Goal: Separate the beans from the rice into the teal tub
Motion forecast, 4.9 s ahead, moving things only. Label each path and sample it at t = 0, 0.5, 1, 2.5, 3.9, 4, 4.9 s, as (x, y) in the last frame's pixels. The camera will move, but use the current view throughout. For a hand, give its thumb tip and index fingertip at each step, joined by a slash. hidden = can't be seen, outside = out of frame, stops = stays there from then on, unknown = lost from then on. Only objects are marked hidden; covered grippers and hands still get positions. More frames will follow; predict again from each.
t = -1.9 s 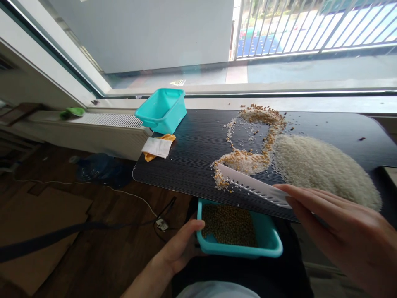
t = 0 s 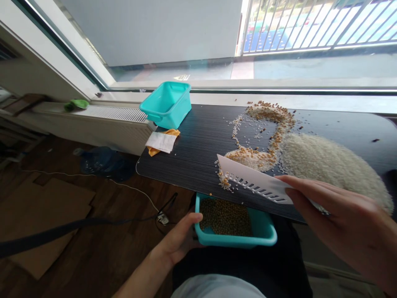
white slotted plastic scraper: (257, 180) (259, 184) (257, 190) (229, 189) (274, 174) (280, 174) (274, 183)
teal tub with beans: (234, 221) (235, 221) (235, 220) (225, 216) (241, 225) (244, 228) (249, 228)
left hand: (202, 213)/(209, 210) (202, 213)/(209, 211) (202, 214)/(210, 210) (195, 210)/(202, 212) (205, 217)/(212, 214) (208, 217)/(215, 216) (214, 217)/(220, 215)
right hand: (293, 193)/(277, 183) (291, 198)/(274, 187) (293, 203)/(273, 191) (262, 202)/(244, 192) (312, 185)/(293, 173) (315, 184)/(296, 172) (312, 194)/(290, 181)

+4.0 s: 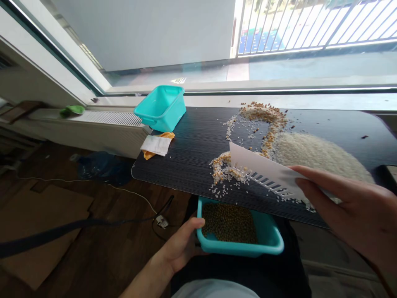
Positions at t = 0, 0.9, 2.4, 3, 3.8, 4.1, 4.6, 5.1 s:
white slotted plastic scraper: (269, 173) (265, 182) (270, 189) (259, 187) (257, 189) (257, 192) (252, 198) (255, 184)
right hand: (301, 182)/(284, 170) (299, 191)/(279, 179) (308, 203)/(287, 190) (292, 197)/(274, 186) (290, 198)/(272, 186) (291, 201)/(272, 190) (287, 207)/(268, 197) (281, 194)/(267, 185)

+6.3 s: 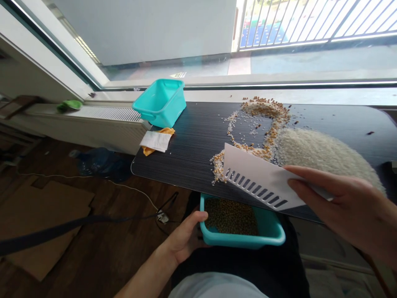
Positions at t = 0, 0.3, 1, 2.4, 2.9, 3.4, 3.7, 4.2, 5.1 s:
white slotted plastic scraper: (263, 177) (256, 169) hidden (222, 190) (254, 166) (237, 166) (205, 168) (213, 168) (230, 173)
teal tub with beans: (241, 221) (239, 221) (235, 217) (223, 216) (230, 216) (228, 215) (210, 211) (205, 208) (219, 214)
left hand: (207, 212)/(212, 209) (206, 212)/(212, 210) (201, 210)/(209, 209) (193, 209)/(199, 209) (198, 210)/(204, 207) (197, 208)/(202, 208) (183, 206)/(188, 208) (177, 206)/(183, 207) (188, 210)/(194, 209)

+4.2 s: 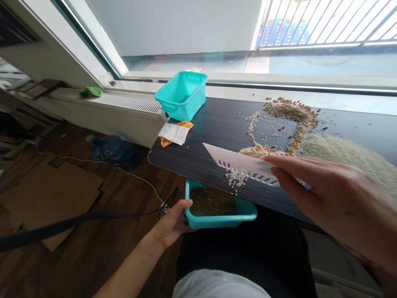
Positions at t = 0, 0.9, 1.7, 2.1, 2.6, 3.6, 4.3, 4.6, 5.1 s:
white slotted plastic scraper: (244, 166) (262, 173) (276, 182) (267, 190) (261, 197) (281, 155) (265, 158) (250, 151) (226, 155)
teal tub with beans: (220, 205) (235, 213) (235, 213) (237, 215) (237, 217) (244, 217) stops
left hand: (193, 200)/(197, 202) (205, 205)/(207, 205) (206, 204)/(209, 206) (206, 205)/(210, 206) (207, 205)/(211, 206) (213, 206)/(217, 207) stops
right hand: (278, 172)/(255, 165) (302, 178)/(277, 168) (317, 195)/(295, 178) (308, 201)/(284, 189) (300, 205)/(278, 195) (315, 162)/(299, 153) (303, 163)/(282, 155) (276, 153)/(261, 146) (263, 157)/(245, 154)

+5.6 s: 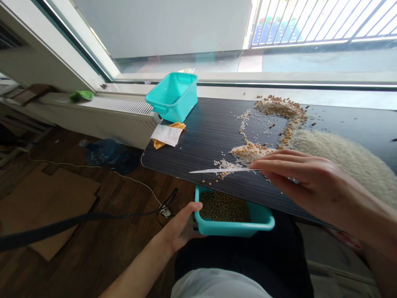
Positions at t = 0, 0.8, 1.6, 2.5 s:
white slotted plastic scraper: (226, 170) (245, 172) (238, 182) (250, 178)
right hand: (268, 172)/(249, 171) (285, 178)/(267, 172) (279, 189)/(260, 183) (282, 188)/(264, 181)

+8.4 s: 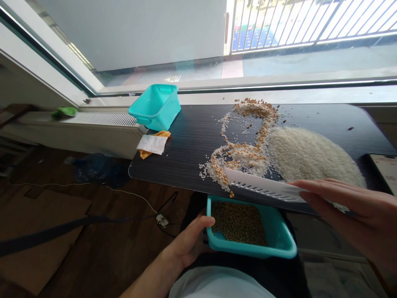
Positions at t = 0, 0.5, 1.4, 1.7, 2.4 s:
white slotted plastic scraper: (267, 186) (267, 188) (266, 197) (264, 196) (260, 187)
right hand: (307, 200)/(289, 190) (310, 200)/(289, 190) (309, 208)/(289, 194) (306, 207)/(286, 194) (287, 188)/(274, 185)

